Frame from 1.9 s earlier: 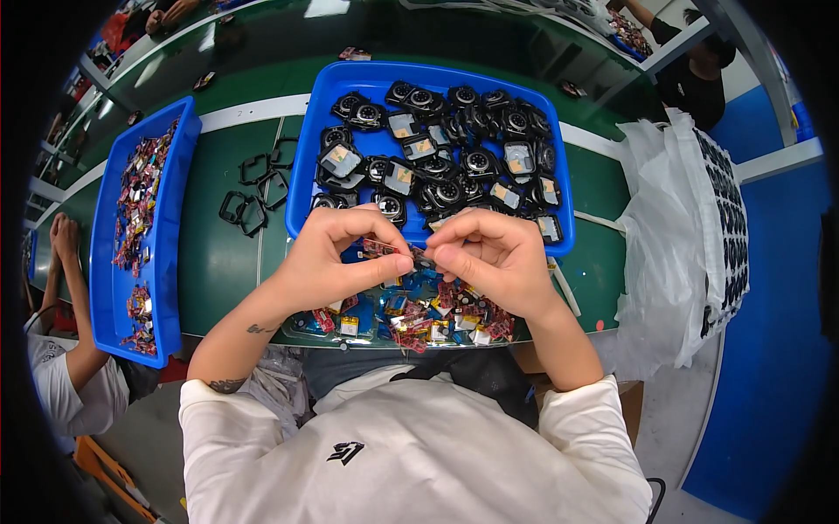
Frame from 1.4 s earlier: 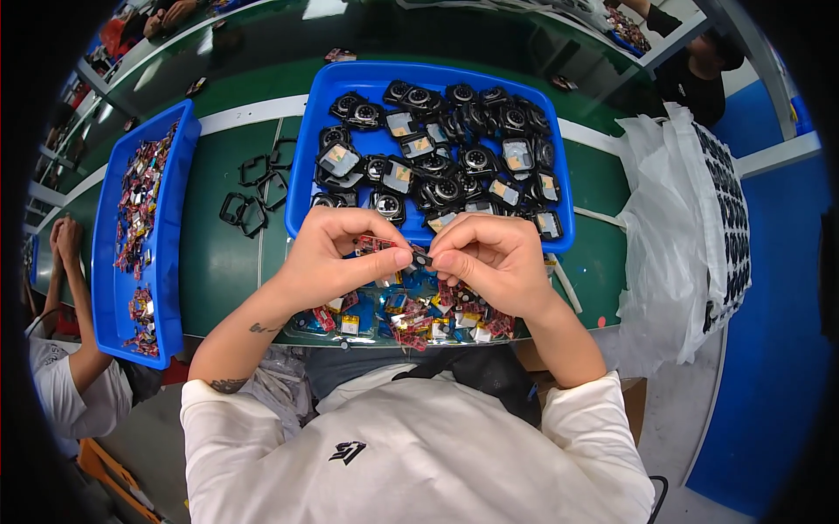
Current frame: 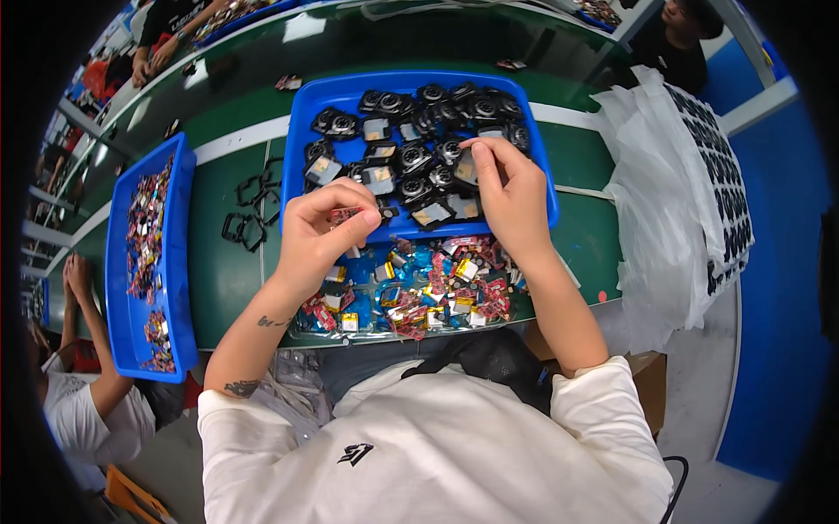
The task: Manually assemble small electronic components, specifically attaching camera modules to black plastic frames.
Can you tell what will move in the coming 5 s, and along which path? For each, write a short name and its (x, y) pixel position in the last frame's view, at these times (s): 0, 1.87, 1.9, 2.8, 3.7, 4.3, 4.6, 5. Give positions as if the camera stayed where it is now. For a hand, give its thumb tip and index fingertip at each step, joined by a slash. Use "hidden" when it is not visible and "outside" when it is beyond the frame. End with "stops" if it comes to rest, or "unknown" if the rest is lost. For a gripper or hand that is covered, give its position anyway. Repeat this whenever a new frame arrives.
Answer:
red circuit board with camera module and battery: (349, 217) (489, 164) (488, 164) (427, 205) (571, 82) stops
black plastic camera frame: (469, 168) (506, 166) (505, 165) (438, 215) (572, 80) stops
red circuit board with camera module and battery: hidden hidden hidden hidden hidden (422, 224) (426, 236) (425, 245)
left hand: (378, 220)/(378, 217) (466, 178)/(459, 179) (466, 178)/(459, 179) (421, 189)/(421, 193) (372, 158)/(373, 171) (405, 231)/(401, 222) (411, 238)/(430, 210) (403, 252)/(415, 240)
right hand: (469, 148)/(462, 145) (486, 165)/(483, 146) (485, 167)/(482, 147) (454, 217)/(436, 207) (567, 80)/(580, 81) (436, 239)/(439, 215) (433, 247)/(438, 231) (440, 242)/(447, 229)

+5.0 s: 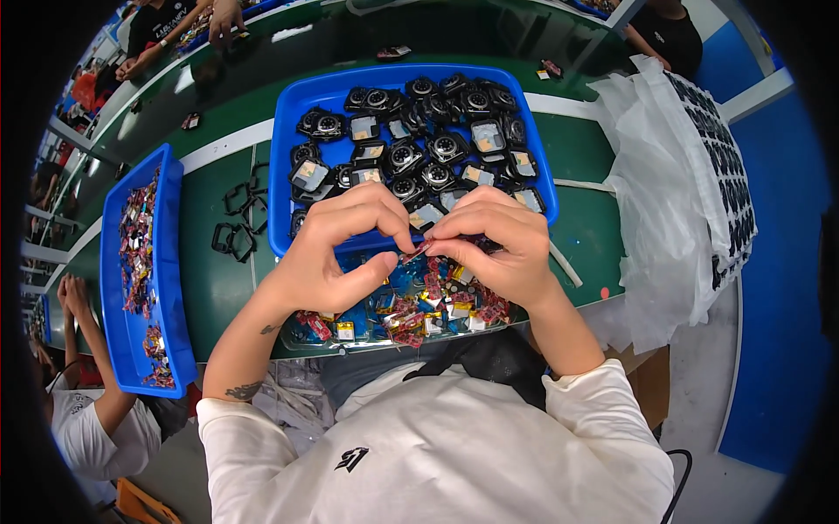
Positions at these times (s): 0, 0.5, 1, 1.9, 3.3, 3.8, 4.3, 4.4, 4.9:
red circuit board with camera module and battery: (417, 250) (418, 246) (412, 228) (380, 237) (374, 233) (362, 212) (360, 209) (360, 209) (353, 215)
black plastic camera frame: (455, 205) (455, 205) (455, 205) (455, 205) (455, 205) (455, 205) (453, 206) (451, 205) (436, 198)
left hand: (394, 259)/(406, 247) (396, 252)/(402, 244) (400, 242)/(399, 221) (411, 247)/(412, 240) (396, 244)/(399, 239) (385, 215)/(388, 217) (388, 214)/(388, 213) stops
right hand: (433, 246)/(439, 233) (440, 242)/(445, 233) (445, 231)/(441, 216) (442, 243)/(436, 237) (441, 241)/(443, 234) (486, 180)/(490, 168) (427, 218)/(461, 212) (428, 221)/(468, 214) (437, 201)/(437, 186)

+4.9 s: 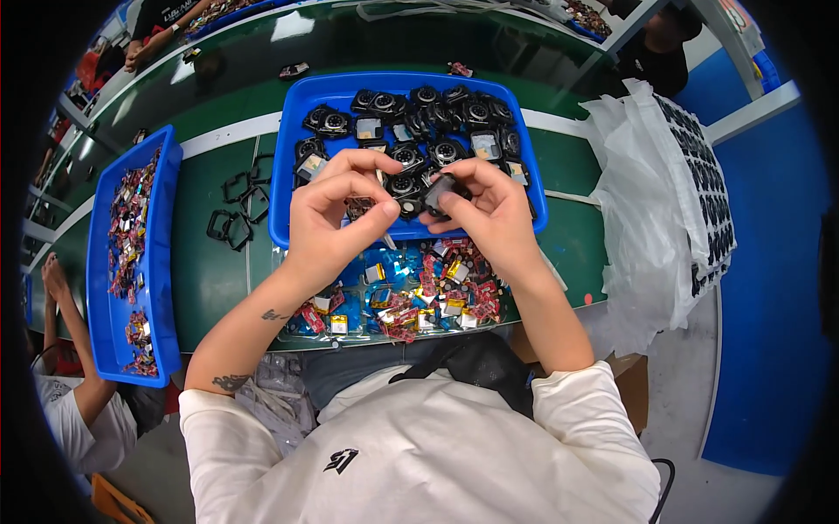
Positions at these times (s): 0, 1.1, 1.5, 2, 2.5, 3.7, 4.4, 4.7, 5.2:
red circuit board with camera module and battery: (361, 207) (377, 222) (420, 204) (434, 213) (434, 211) (555, 93) (510, 91) stops
black plastic camera frame: (443, 195) (418, 215) (442, 204) (452, 210) (444, 212) (557, 93) (515, 90) stops
red circuit board with camera module and battery: hidden hidden hidden hidden hidden hidden (403, 304) (426, 223) (419, 222)
left hand: (393, 208)/(391, 205) (400, 220)/(401, 214) (405, 220)/(403, 205) (414, 226)/(409, 227) (410, 220)/(407, 220) (387, 182)/(407, 200) (376, 167)/(388, 190) (411, 224)/(413, 196) (406, 230)/(402, 213)
right hand: (439, 201)/(439, 188) (421, 222)/(415, 201) (452, 199)/(452, 184) (442, 211)/(449, 195) (427, 226)/(443, 204) (542, 85)/(548, 91) (418, 307)/(414, 295) (433, 224)/(430, 207) (435, 226)/(431, 207)

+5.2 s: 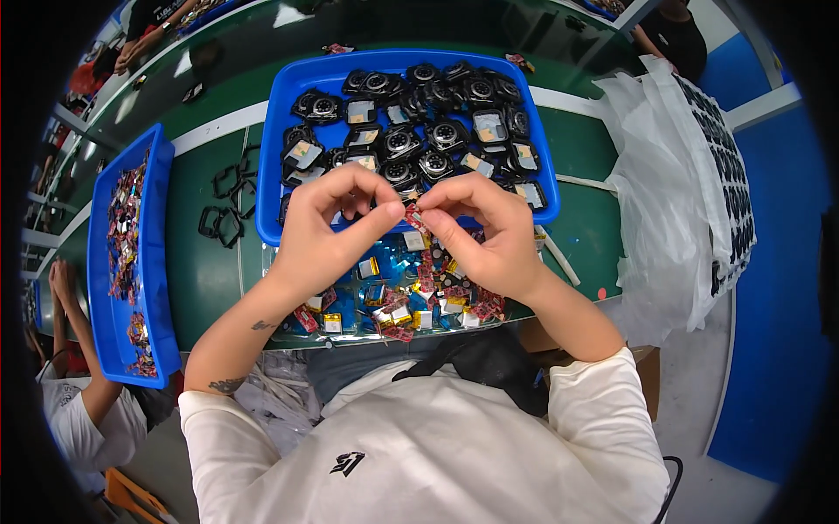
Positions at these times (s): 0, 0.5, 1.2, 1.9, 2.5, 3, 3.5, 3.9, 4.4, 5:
red circuit board with camera module and battery: (413, 214) (413, 217) (404, 198) (372, 209) (385, 218) (354, 182) (390, 222) (381, 219) (365, 209) (370, 220)
black plastic camera frame: hidden hidden hidden hidden hidden (458, 196) (472, 161) (446, 185) (431, 198) (420, 224)
left hand: (399, 222)/(394, 204) (401, 228)/(402, 211) (393, 208)/(384, 194) (405, 212)/(406, 211) (409, 221)/(408, 214) (384, 178)/(388, 173) (415, 227)/(415, 221) (412, 227)/(411, 225) (400, 217)/(398, 214) (397, 220)/(397, 221)
right hand: (431, 217)/(425, 196) (420, 228)/(415, 212) (441, 196)/(430, 182) (440, 215)/(429, 199) (439, 207)/(447, 181) (456, 190)/(467, 172) (468, 165)/(482, 154) (450, 185)/(448, 157) (437, 202)/(426, 168) (417, 233)/(402, 200)

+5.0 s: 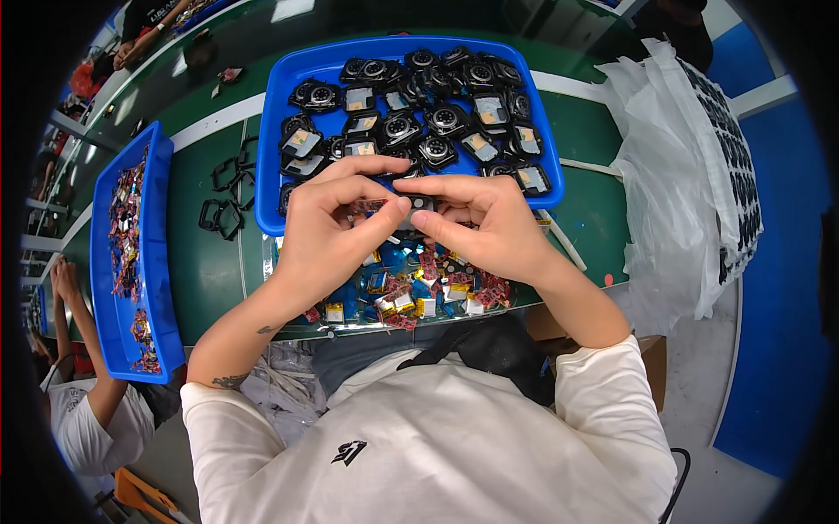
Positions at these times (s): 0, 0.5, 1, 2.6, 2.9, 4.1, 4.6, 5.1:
red circuit board with camera module and battery: (370, 207) (407, 211) (412, 200) (494, 20) (507, 36) (462, 37) stops
black plastic camera frame: (419, 210) (430, 205) (435, 199) (499, 18) (512, 37) (464, 37) stops
red circuit board with camera module and battery: hidden hidden hidden hidden hidden (413, 212) (413, 217) (420, 233)
left hand: (397, 206)/(397, 207) (413, 222)/(412, 202) (396, 215)/(393, 207) (371, 147)/(377, 173) (377, 143)/(384, 173) (416, 224)/(416, 156) (415, 231)/(414, 146) (424, 247)/(431, 151)
right hand: (417, 219)/(402, 186) (431, 205)/(412, 185) (439, 188)/(422, 169) (499, 20)/(497, 17) (518, 31)/(523, 26) (429, 212)/(415, 196) (429, 213)/(420, 202) (423, 222)/(435, 221)

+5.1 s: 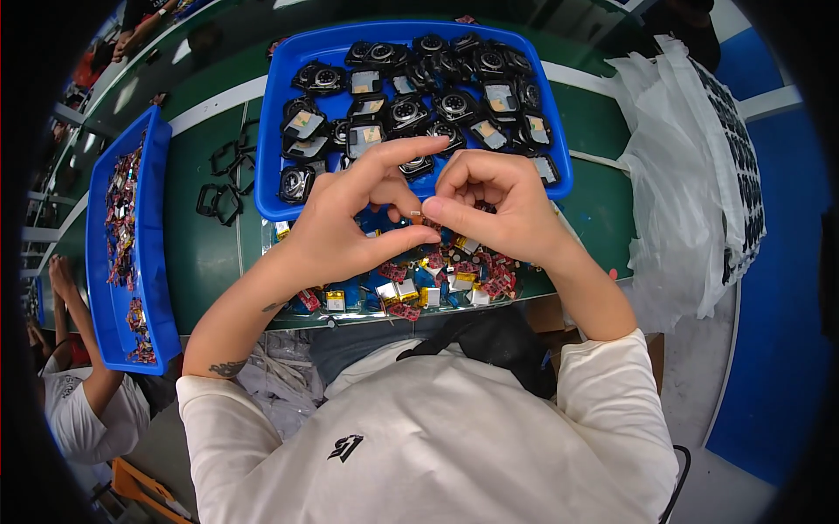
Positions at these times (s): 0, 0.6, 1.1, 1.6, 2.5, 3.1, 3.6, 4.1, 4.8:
red circuit board with camera module and battery: (427, 220) (428, 222) (397, 162) (392, 191) (386, 187) (345, 144) (342, 139) (367, 164) (367, 164)
black plastic camera frame: (416, 164) (416, 164) (416, 164) (416, 164) (416, 164) (416, 164) (403, 141) (414, 151) (409, 160)
left hand: (431, 235)/(442, 136) (421, 225)/(419, 199) (400, 172)/(393, 156) (416, 200)/(415, 178) (418, 195)/(418, 185) (375, 137)/(382, 136) (371, 129)/(379, 125) (398, 159)/(397, 153) (395, 158)/(397, 152)
right hand: (431, 209)/(443, 209) (432, 202)/(440, 197) (426, 211)/(436, 191) (443, 186)/(445, 173) (451, 182)/(438, 186) (432, 216)/(432, 201) (407, 146)/(406, 112) (421, 151)/(405, 122) (416, 156)/(403, 132)

